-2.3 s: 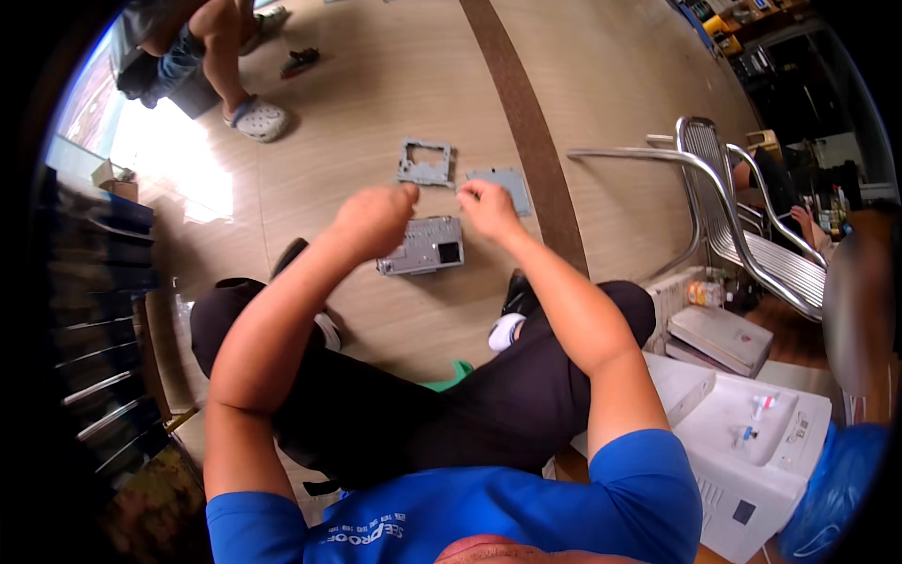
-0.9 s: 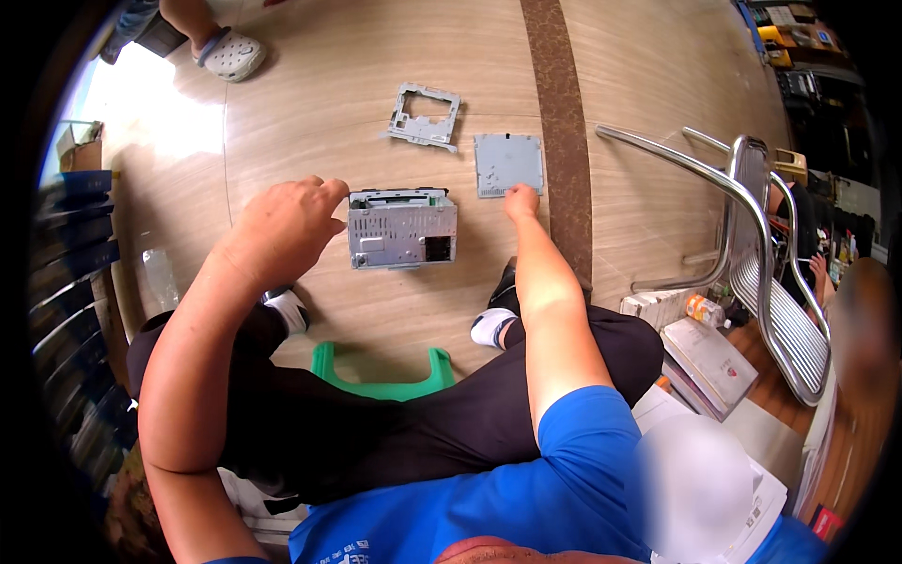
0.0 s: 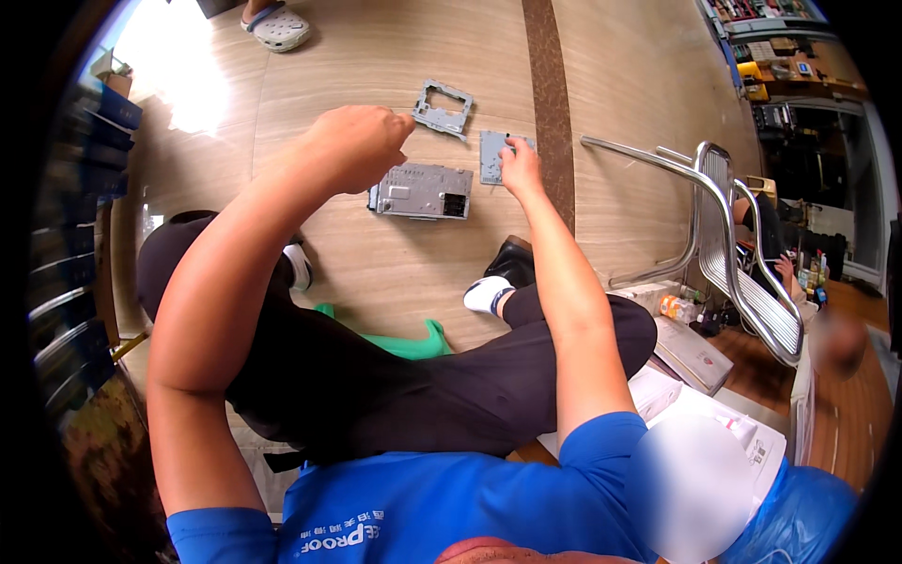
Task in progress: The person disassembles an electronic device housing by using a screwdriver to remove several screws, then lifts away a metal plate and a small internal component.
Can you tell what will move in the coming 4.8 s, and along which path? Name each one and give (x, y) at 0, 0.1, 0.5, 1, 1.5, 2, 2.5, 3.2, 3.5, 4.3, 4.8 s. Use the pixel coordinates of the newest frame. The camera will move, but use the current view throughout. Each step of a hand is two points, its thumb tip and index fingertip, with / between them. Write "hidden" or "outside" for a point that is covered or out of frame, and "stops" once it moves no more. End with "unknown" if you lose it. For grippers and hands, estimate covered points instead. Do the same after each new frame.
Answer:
green-handled screwdriver: (505, 157) (491, 163) (454, 216) (402, 218) (407, 211) (401, 209) (401, 206) (389, 207) (383, 206) (379, 202) (379, 210)
left hand: (396, 159)/(390, 139) (385, 163)/(379, 142) (345, 206)/(337, 189) (347, 249)/(347, 230) (353, 242)/(366, 202) (354, 243)/(368, 204) (353, 242)/(369, 206) (357, 237)/(371, 206) (365, 231)/(375, 210) stops
right hand: (503, 150)/(506, 144) (493, 143)/(494, 137) (452, 198)/(463, 198) (409, 225)/(409, 212) (409, 215)/(409, 204) (404, 215)/(404, 203) (403, 212)/(403, 201) (394, 218)/(394, 205) (394, 215)/(395, 213) (394, 221)/(385, 213) (372, 223)/(376, 211)

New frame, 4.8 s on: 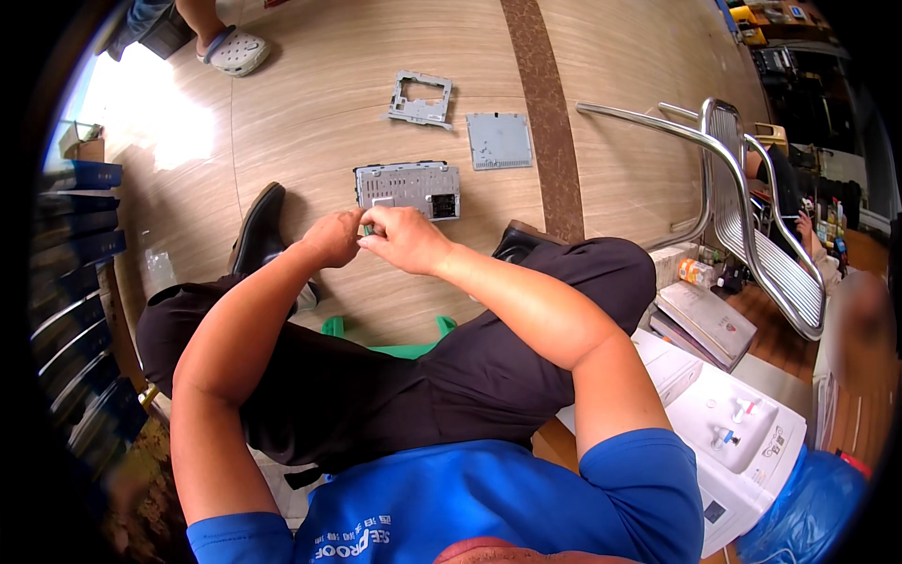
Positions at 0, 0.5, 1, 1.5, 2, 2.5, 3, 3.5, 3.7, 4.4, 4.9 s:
right hand: (361, 244)/(365, 229) (373, 239)/(365, 229) (381, 227)/(379, 222) (384, 227)/(376, 218) (384, 236)/(379, 225) (377, 237)/(374, 225) (379, 240)/(369, 231) (383, 229)/(380, 219) (381, 233)/(373, 226) (381, 233)/(376, 221) (385, 229)/(385, 218)

